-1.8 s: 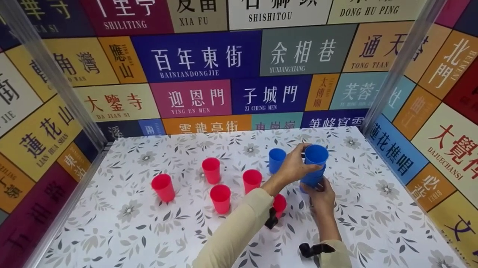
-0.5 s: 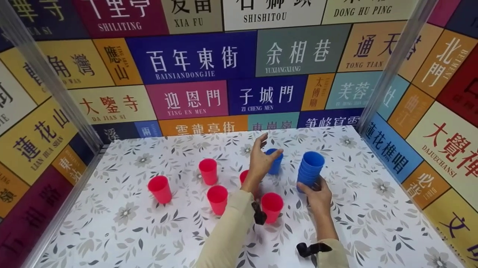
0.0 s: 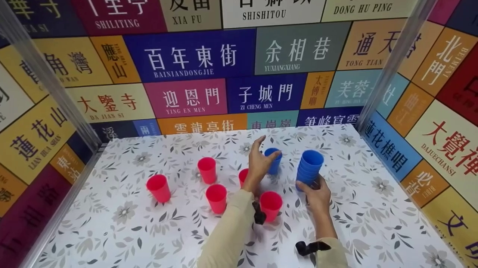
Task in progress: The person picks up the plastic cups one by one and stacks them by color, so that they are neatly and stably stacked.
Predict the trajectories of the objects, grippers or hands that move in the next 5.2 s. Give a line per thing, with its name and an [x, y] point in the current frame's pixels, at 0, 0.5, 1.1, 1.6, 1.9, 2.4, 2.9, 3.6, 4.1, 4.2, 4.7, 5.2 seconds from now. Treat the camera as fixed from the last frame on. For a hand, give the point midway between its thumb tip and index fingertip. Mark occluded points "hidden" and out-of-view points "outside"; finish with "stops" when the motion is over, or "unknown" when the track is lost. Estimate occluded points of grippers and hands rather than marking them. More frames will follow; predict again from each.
blue plastic cup: [273, 161] [273, 161] [273, 161] [273, 161] [272, 160] [272, 160] [271, 155] [269, 150] [272, 144] [275, 143] [289, 140] [307, 140]
left hand: [277, 140] [273, 139] [274, 145] [277, 151] [277, 152] [279, 153] [277, 146] [275, 141] [278, 134] [280, 133] [294, 130] [311, 129]

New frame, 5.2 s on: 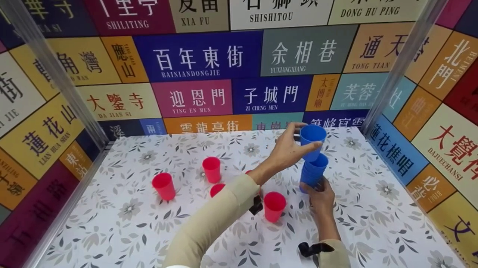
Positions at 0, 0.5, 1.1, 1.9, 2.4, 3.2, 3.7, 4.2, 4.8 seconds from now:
blue plastic cup: [312, 141] [319, 144] [319, 147] [317, 161] stops
left hand: [317, 130] [324, 132] [325, 137] [321, 153] [314, 152] [266, 165] [211, 159] [156, 161] [148, 167]

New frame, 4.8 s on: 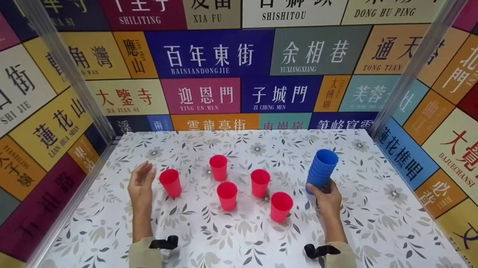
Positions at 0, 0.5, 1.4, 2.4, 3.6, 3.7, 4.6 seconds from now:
left hand: [156, 163] [162, 166] [174, 173] stops
right hand: [322, 177] [323, 177] [323, 177] [344, 173] [291, 190] [290, 192] [286, 200]

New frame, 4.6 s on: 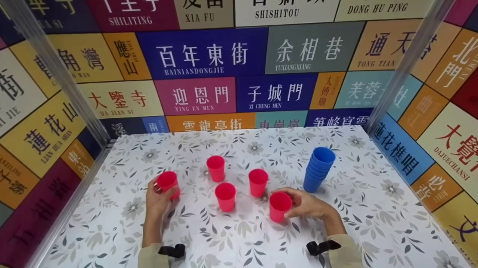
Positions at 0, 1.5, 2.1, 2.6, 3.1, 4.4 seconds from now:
red plastic cup: [280, 206] [235, 175] [200, 168] [178, 166] [157, 165] [168, 179]
right hand: [284, 199] [238, 168] [202, 159] [179, 157] [159, 157] [172, 166]

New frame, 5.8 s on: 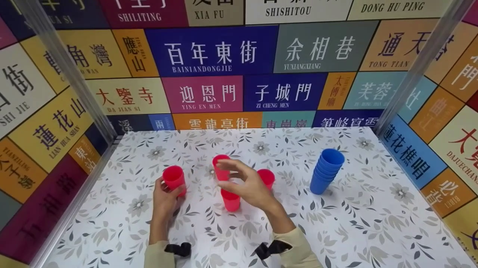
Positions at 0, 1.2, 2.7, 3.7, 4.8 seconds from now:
red plastic cup: [266, 179] [266, 179] [265, 176] [236, 173] [188, 149]
right hand: [224, 170] [277, 162] [267, 169] [238, 167] [194, 138]

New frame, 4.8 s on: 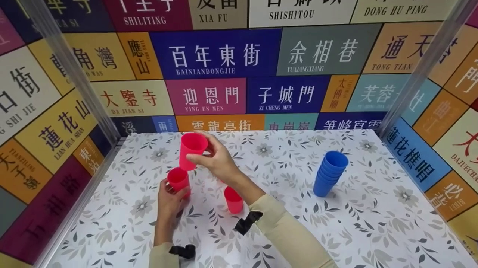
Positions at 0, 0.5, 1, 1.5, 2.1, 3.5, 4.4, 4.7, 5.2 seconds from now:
red plastic cup: [193, 150] [172, 147] [171, 154] [172, 163] [177, 174] stops
right hand: [198, 140] [175, 138] [174, 144] [173, 155] [180, 167] [192, 161] [230, 174] [233, 177] [238, 180]

